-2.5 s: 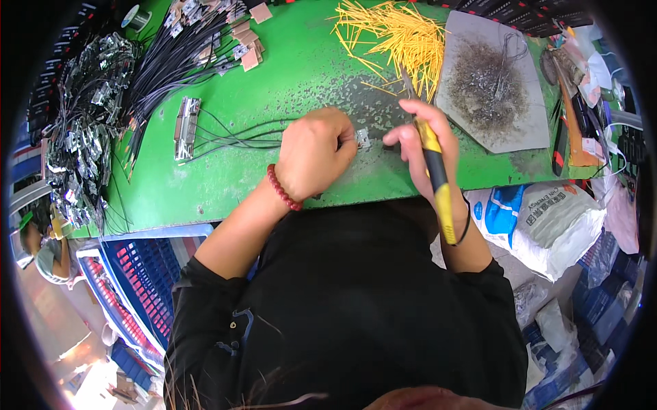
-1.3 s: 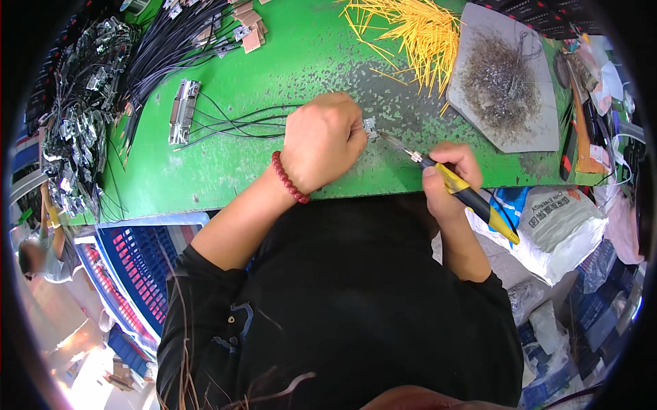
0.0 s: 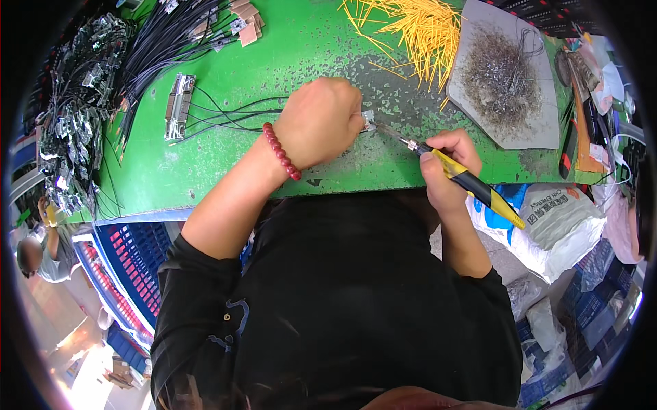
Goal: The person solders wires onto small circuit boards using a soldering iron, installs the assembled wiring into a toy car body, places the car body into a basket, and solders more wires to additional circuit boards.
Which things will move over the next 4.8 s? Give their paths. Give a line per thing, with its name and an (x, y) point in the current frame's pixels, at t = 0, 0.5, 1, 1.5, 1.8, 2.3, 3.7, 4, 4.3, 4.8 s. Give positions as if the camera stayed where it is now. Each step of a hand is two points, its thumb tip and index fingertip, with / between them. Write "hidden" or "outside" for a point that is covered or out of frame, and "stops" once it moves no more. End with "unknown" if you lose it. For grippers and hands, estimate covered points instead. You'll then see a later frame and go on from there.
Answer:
yellow and black soldering iron: (452, 170) (458, 169) (447, 156) (443, 144) (445, 146) (521, 193) (339, 1) (451, 82) (419, 126) (425, 139)
black toy police car body: hidden hidden hidden hidden hidden hidden (286, 27) (293, 40) stops
right hand: (421, 155)/(430, 146) (426, 153)/(437, 143) (417, 138)/(431, 118) (420, 119)/(420, 100) (424, 120)/(424, 102) (528, 150)/(528, 135) outside (397, 57)/(406, 28) (375, 110)/(391, 82) (384, 117)/(397, 98)

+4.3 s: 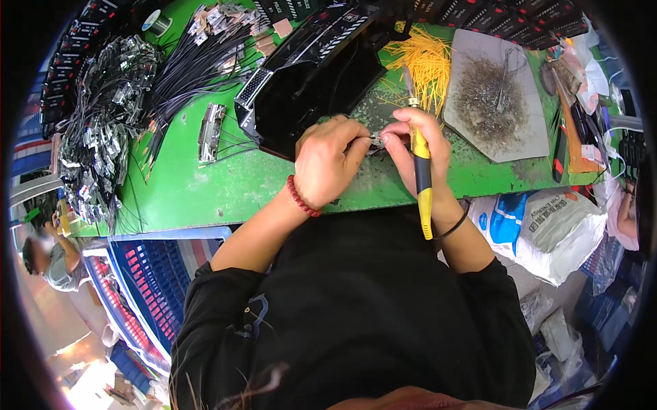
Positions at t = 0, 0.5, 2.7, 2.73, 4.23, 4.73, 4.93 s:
yellow and black soldering iron: (420, 149) (425, 159) (430, 160) (430, 159) (401, 159) (462, 166) (514, 180)
right hand: (383, 138)/(395, 114) (391, 143)/(400, 127) (398, 147)/(411, 125) (398, 146)/(410, 124) (386, 156)/(384, 127) (436, 151)/(439, 124) (513, 165)/(507, 136)

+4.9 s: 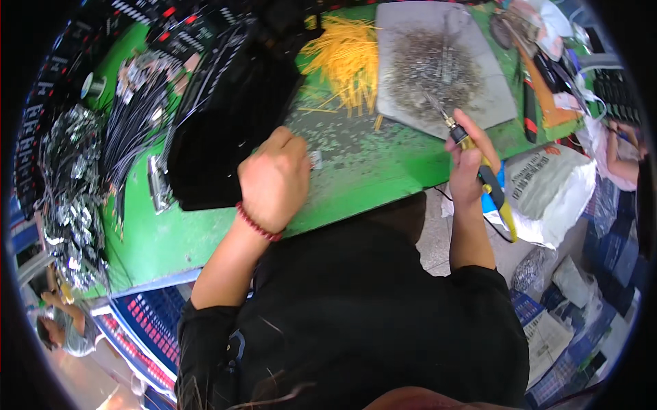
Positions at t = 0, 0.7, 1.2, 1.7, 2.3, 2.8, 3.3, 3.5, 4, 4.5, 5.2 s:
yellow and black soldering iron: (475, 160) (503, 138) (459, 161) (407, 176) (400, 175) (401, 173) (404, 172) (403, 173) (400, 172) (397, 172) (404, 172)
right hand: (470, 143)/(458, 110) (484, 115)/(486, 113) (442, 149)/(442, 141) (376, 168)/(381, 159) (366, 169)/(371, 161) (367, 167)/(374, 159) (372, 165)/(378, 157) (373, 166)/(378, 159) (368, 167)/(373, 157) (366, 166)/(372, 158) (371, 165)/(378, 154)

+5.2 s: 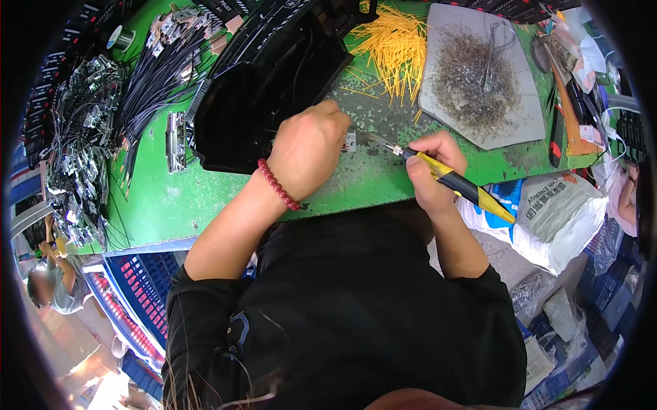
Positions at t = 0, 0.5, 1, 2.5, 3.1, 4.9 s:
yellow and black soldering iron: (437, 170) (427, 173) (427, 171) (474, 178) (536, 159) (431, 176)
right hand: (407, 157)/(414, 148) (395, 161)/(404, 154) (393, 162)/(403, 153) (450, 162)/(447, 127) (524, 128)/(524, 124) (402, 163)/(407, 155)

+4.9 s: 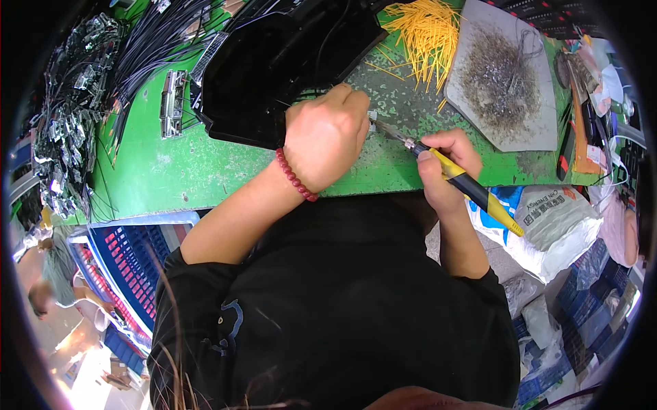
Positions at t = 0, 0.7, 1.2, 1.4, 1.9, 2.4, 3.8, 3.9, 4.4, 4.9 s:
yellow and black soldering iron: (449, 170) (455, 163) (414, 155) (418, 142) (412, 143) (402, 154) (406, 153) (405, 156) (456, 183) (448, 185)
right hand: (420, 152)/(426, 144) (431, 144)/(443, 118) (379, 131)/(390, 111) (386, 122)/(393, 100) (389, 132)/(387, 105) (379, 142)/(381, 111) (386, 141)/(383, 110) (386, 141)/(382, 113) (432, 167)/(435, 125) (419, 167)/(430, 154)

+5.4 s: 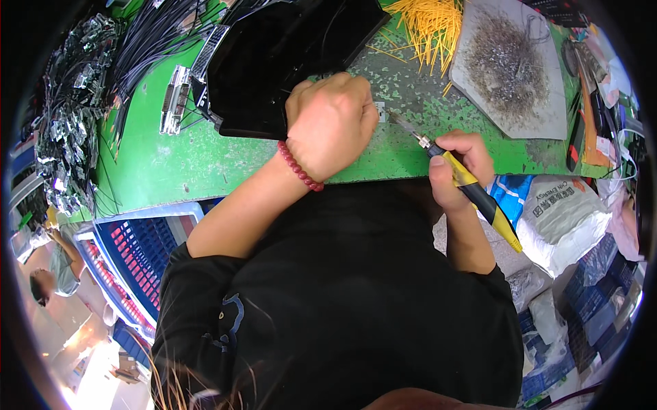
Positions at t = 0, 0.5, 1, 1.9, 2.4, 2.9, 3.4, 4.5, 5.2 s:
yellow and black soldering iron: (458, 172) (458, 175) (460, 168) (432, 121) (408, 133) (449, 146) (450, 144) (454, 149) (433, 144)
small circuit board with black wires: (379, 112) (379, 112) (379, 112) (382, 98) (375, 106) (385, 95) (385, 95) (385, 95) hidden
left hand: (367, 104)/(359, 106) (367, 105)/(357, 109) (366, 105)/(358, 108) (366, 108)/(360, 100) (328, 104)/(365, 84) (371, 121)/(371, 112) (375, 124)/(374, 118) (384, 134)/(377, 130) (374, 126)/(372, 120)
right hand: (431, 155)/(441, 142) (424, 156)/(434, 142) (432, 150)/(444, 135) (402, 94)/(408, 75) (392, 115)/(386, 94) (395, 132)/(423, 99) (393, 136)/(428, 95) (391, 139)/(436, 104) (387, 129)/(405, 101)

